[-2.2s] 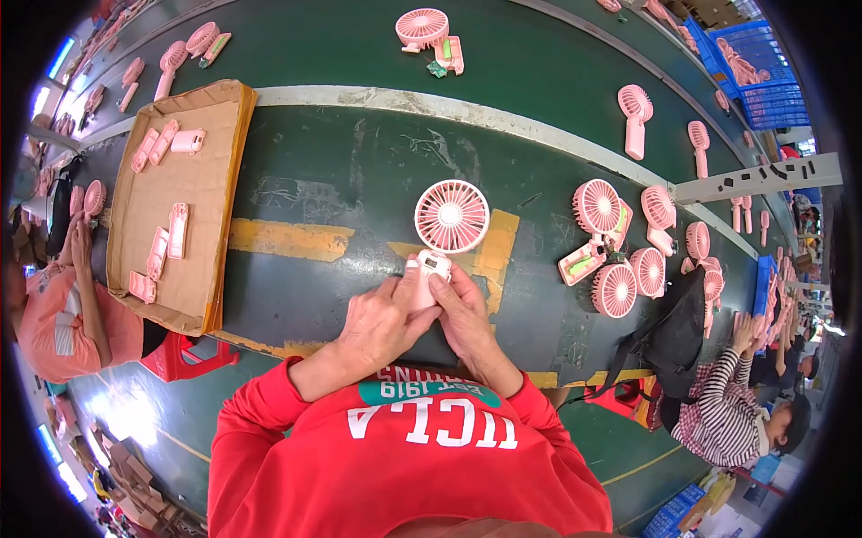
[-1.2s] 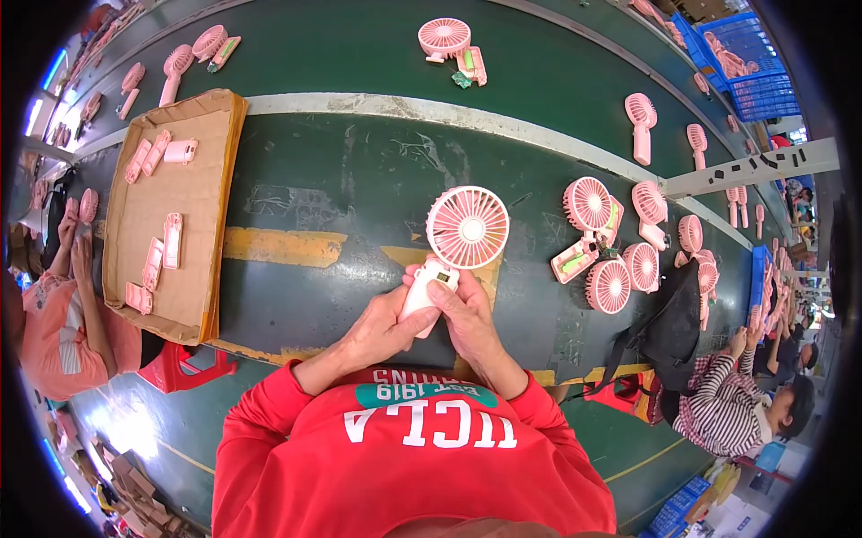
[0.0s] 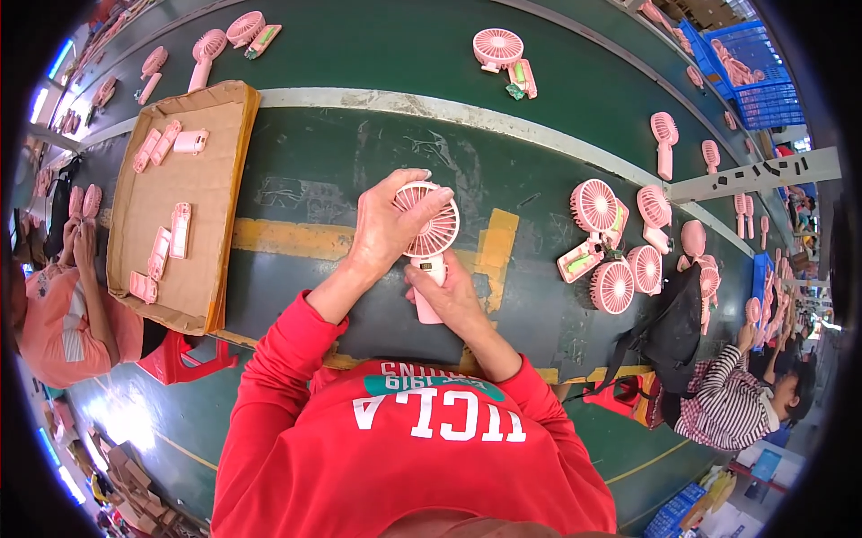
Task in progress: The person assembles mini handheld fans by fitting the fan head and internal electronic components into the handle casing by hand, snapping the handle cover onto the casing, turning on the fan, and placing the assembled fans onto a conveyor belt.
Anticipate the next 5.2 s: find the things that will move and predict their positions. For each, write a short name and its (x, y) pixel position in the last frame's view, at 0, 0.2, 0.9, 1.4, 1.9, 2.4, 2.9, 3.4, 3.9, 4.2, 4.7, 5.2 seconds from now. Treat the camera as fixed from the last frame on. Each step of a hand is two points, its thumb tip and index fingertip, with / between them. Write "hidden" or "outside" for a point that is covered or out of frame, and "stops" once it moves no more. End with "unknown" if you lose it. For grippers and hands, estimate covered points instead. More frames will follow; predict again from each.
pink handle cover: (428, 292) (426, 290) (429, 288) (424, 277) (339, 187) (339, 187) (339, 187) (339, 187) (339, 187) (333, 192) (433, 271) (433, 273)
left hand: (443, 197)/(426, 179) (439, 198)/(420, 179) (441, 197)/(418, 179) (434, 306)/(408, 254) (394, 258)/(390, 236) (416, 265)/(417, 261) (415, 271)/(418, 263) (415, 274)/(436, 264) (358, 216)/(344, 181) (327, 214)/(306, 194) (417, 309)/(394, 260) (419, 309)/(397, 266)
right hand: (410, 271)/(414, 255) (408, 269)/(411, 257) (409, 264)/(406, 259) (443, 242)/(414, 250) (449, 250)/(421, 252) (428, 273)/(423, 252) (426, 273)/(423, 251) (431, 271)/(424, 247) (444, 263)/(423, 253) (439, 262)/(419, 252) (432, 266)/(419, 248) (427, 274)/(413, 250)

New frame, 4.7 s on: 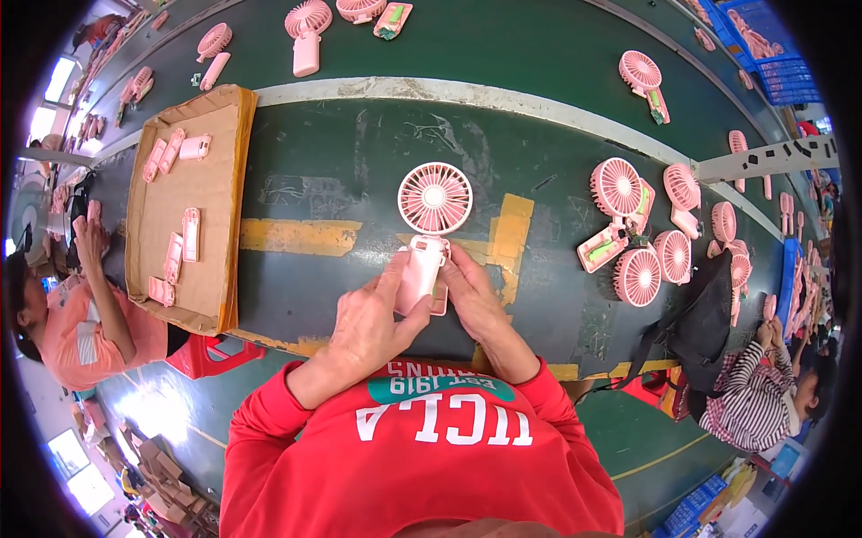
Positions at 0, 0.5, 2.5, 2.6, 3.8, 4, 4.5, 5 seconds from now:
pink handheld fan: (434, 226) (423, 228) (494, 216) (487, 216) (604, 55) stops
pink handle cover: (420, 274) (421, 275) (457, 263) (455, 262) (607, 77) stops
pink fan with open handle: (370, 11) (370, 11) (370, 11) (370, 11) (493, 10) (510, 26) (580, 254) (580, 254)
round pink fan head: (214, 39) (214, 39) (214, 39) (214, 39) (214, 39) outside (447, 145) (526, 196)
pink handle casing with battery: (215, 70) (215, 70) (215, 70) (215, 70) (294, 44) (303, 18) (386, 255) (438, 324)
left hand: (425, 304)/(399, 254) (427, 305)/(404, 259) (450, 294)/(443, 287) (453, 294)/(447, 284) (307, 62)/(289, 55) (317, 49)/(314, 49) (456, 264)/(460, 225) (531, 197)/(520, 138)
right hand: (441, 258)/(428, 239) (437, 266)/(422, 241) (451, 263)/(450, 231) (447, 261)/(446, 232) (507, 49)/(518, 35) (528, 55)/(534, 54) (587, 229)/(590, 230) (497, 278)/(503, 258)

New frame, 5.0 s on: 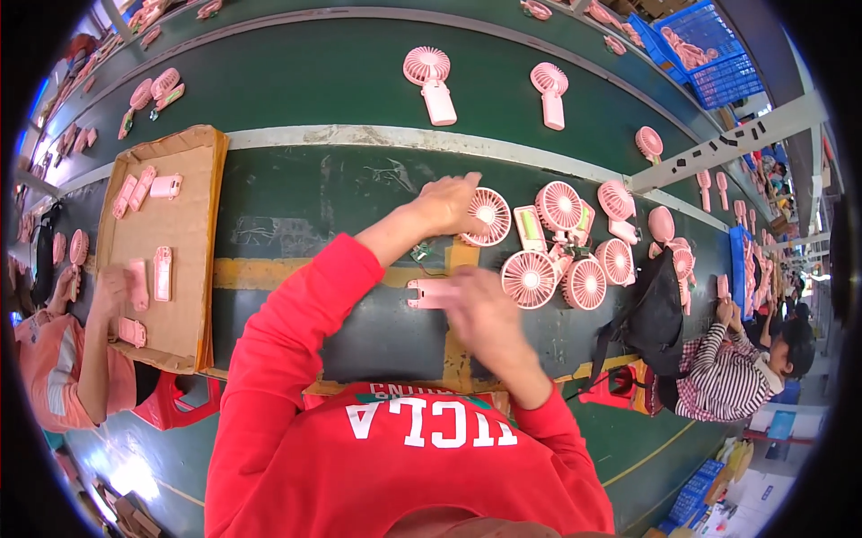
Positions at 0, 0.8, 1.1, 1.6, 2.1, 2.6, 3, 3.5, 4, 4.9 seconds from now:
round pink fan head: (482, 217) (459, 266) (429, 239) (421, 227) (422, 235) (410, 233) (379, 234) (390, 231) stops
pink handle casing with battery: (436, 293) (453, 311) (434, 312) (433, 304) (457, 311) (459, 297) (434, 294) (424, 303) (415, 306) (408, 301)
left hand: (484, 227)/(471, 176) (376, 255)/(389, 227) (376, 245)/(377, 219) (396, 241)/(390, 226) (368, 235)/(371, 220) (392, 244)/(380, 222) (382, 245)/(371, 228) (392, 244)/(386, 227) (395, 246)/(388, 232) (391, 290)/(393, 274)
right hand: (460, 300)/(464, 281) (400, 277)/(389, 291) (382, 308)/(371, 304) (401, 302)/(393, 283) (391, 284)/(387, 297) (424, 278)/(412, 274) (409, 298)/(406, 282) (409, 287)/(401, 290) (403, 295)/(393, 296) (405, 280)/(388, 284)

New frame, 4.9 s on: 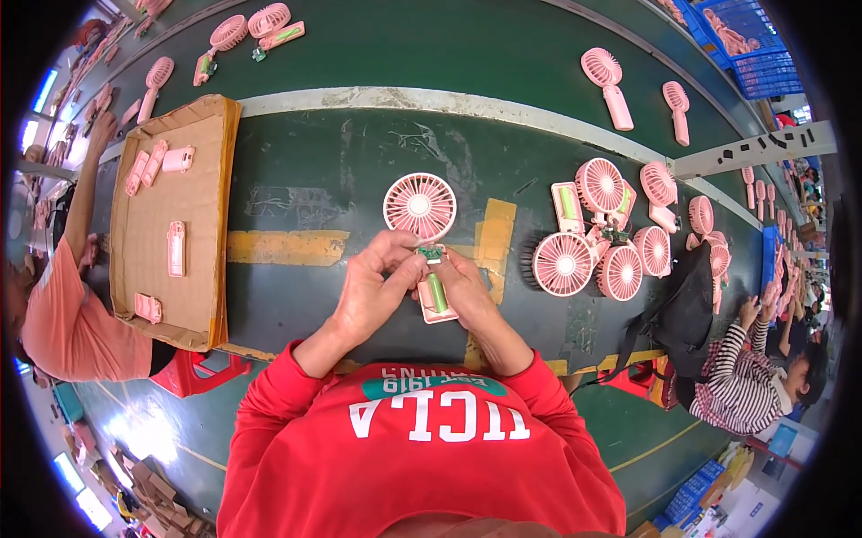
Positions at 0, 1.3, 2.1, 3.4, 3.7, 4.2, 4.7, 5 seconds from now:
round pink fan head: (419, 208) (419, 207) (418, 210) (418, 208) (424, 208) (438, 207) stops
left hand: (418, 265)/(421, 248) (408, 264)/(406, 260) (408, 280)/(429, 259) (416, 269)/(422, 254) (398, 284)/(416, 270) (415, 293)/(416, 282) (412, 285)/(411, 280) (423, 282)/(421, 271)
right hand: (433, 253)/(415, 255) (446, 250)/(422, 253) (434, 273)/(420, 257) (432, 253)/(421, 253) stops

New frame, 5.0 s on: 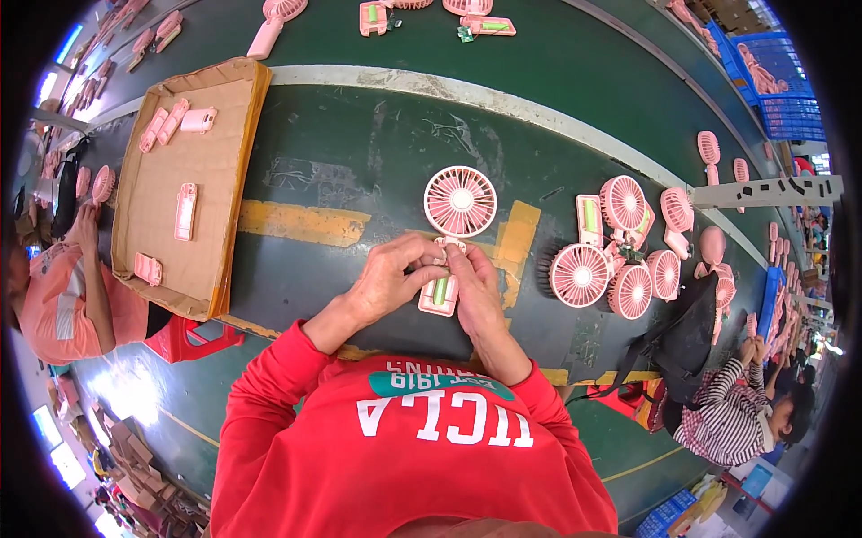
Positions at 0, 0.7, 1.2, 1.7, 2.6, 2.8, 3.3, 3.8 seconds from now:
round pink fan head: (459, 202) (466, 199) (447, 194) (455, 198) (451, 198) (449, 197) (442, 195) (433, 200)
pink handle cover: (186, 211) (186, 211) (185, 209) (193, 199) (377, 245) (404, 263) (426, 270) (422, 272)
left hand: (438, 274)/(437, 263) (406, 288)/(406, 276) (182, 207)/(181, 198) (197, 207)/(186, 190) (369, 269)/(356, 235) (400, 289)/(384, 254) (431, 298)/(408, 247) (427, 301)/(404, 255)
right hand: (455, 246)/(444, 244) (464, 242)/(452, 238) (447, 240)/(434, 236) (453, 243)/(437, 241) (442, 262)/(435, 239) (438, 262)/(432, 240) (436, 268)/(427, 238) (434, 287)/(423, 237)

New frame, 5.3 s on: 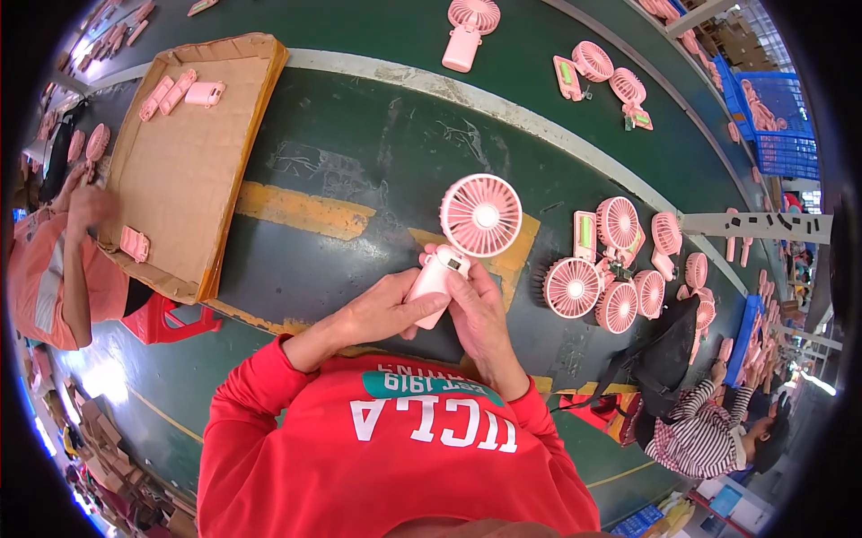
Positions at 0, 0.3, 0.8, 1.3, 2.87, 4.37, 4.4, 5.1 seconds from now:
round pink fan head: (481, 215) (498, 235) (511, 223) (548, 192) (626, 96) stops
pink handle casing with battery: (436, 286) (444, 295) (455, 290) (491, 268) (624, 136) stops
pink handle cover: (436, 284) (444, 293) (456, 287) (492, 264) (624, 136) stops
round pink fan head: (591, 61) (591, 61) (591, 61) (591, 61) (393, 283) (428, 254) (427, 253) (439, 219)
pink handle casing with battery: (567, 78) (567, 78) (567, 78) (567, 78) (465, 334) (459, 338) (457, 336) (449, 303)
left hand: (442, 297)/(432, 300) (450, 317)/(435, 301) (446, 300)/(438, 296) (448, 274)/(446, 270) (414, 259)/(405, 204) (422, 231)/(419, 184) (422, 232)/(418, 185) (428, 257)/(427, 225)
right hand: (456, 272)/(444, 246) (460, 289)/(455, 256) (456, 275)/(450, 247) (464, 246)/(453, 221) (456, 277)/(453, 266) (423, 320)/(419, 303) (423, 317)/(418, 300) (432, 276)/(422, 273)

